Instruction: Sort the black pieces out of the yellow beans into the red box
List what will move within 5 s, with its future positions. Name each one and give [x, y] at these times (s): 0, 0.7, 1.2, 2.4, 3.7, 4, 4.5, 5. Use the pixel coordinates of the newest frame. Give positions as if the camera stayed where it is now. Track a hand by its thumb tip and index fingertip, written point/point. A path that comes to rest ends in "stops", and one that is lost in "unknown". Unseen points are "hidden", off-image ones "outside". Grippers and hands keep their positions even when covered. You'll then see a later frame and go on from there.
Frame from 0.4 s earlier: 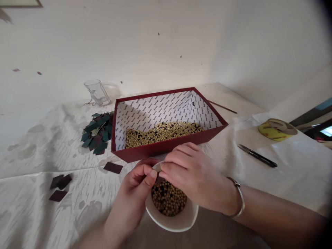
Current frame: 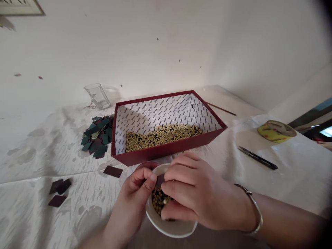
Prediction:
right hand: [161, 205]/[170, 192] [181, 139]/[175, 138] [176, 129]/[186, 132] [164, 177]/[170, 182] [165, 178]/[168, 182] [167, 176]/[177, 180] [175, 136]/[170, 135] [175, 133]/[173, 135]

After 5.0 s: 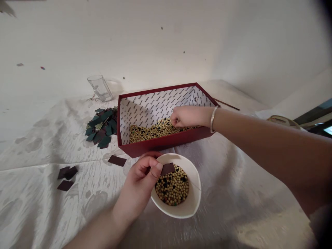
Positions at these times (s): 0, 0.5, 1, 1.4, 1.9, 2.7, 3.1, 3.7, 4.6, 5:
right hand: [178, 125]/[176, 127] [166, 169]/[168, 173] [169, 169]/[171, 173] [168, 187]/[176, 183] [174, 129]/[170, 129] [173, 136]/[174, 140] [169, 167]/[167, 171] [166, 172]/[164, 173] [166, 180]/[172, 181] [174, 128]/[172, 128]

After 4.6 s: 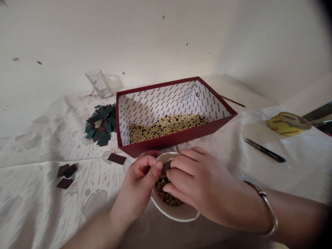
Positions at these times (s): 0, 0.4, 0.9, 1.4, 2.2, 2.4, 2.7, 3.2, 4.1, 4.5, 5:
right hand: [167, 181]/[174, 181] [175, 126]/[174, 126] [174, 125]/[173, 127] [164, 167]/[169, 171] [166, 167]/[175, 169] [164, 168]/[175, 170] [164, 168]/[173, 169] [168, 167]/[171, 170] [183, 119]/[182, 123] [182, 133]/[177, 134] [171, 120]/[180, 131]

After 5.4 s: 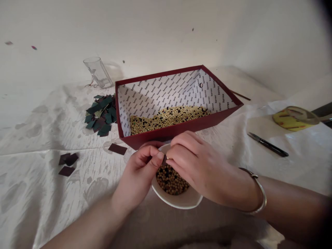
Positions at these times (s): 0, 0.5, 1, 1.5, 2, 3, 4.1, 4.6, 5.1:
right hand: [171, 159]/[169, 161] [172, 162]/[172, 164] [168, 155]/[169, 159] [171, 156]/[174, 159] [171, 159]/[174, 162] [180, 116]/[176, 117] [169, 159]/[173, 163] [168, 156]/[172, 158] [170, 156]/[173, 159]

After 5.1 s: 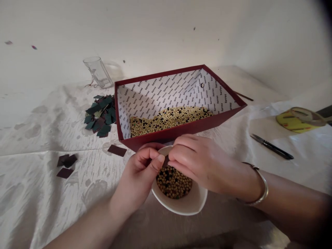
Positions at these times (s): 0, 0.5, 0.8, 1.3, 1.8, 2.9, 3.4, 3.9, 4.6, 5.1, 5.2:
right hand: [170, 159]/[174, 162] [180, 150]/[189, 151] [177, 118]/[175, 118] [185, 126]/[183, 128] [174, 132]/[181, 138] [173, 160]/[177, 160] [183, 121]/[180, 123] [182, 117]/[180, 119] [170, 161]/[174, 164] [171, 161]/[176, 166] [172, 163]/[175, 167]

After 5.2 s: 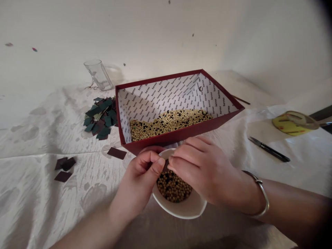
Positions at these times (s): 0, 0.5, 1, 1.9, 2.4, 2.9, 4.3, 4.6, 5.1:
right hand: [173, 166]/[176, 170] [181, 112]/[183, 118] [185, 128]/[180, 130] [171, 170]/[173, 171] [171, 166]/[176, 171] [173, 174]/[172, 174] [168, 164]/[164, 163] [169, 164]/[166, 163] [167, 165]/[170, 166]

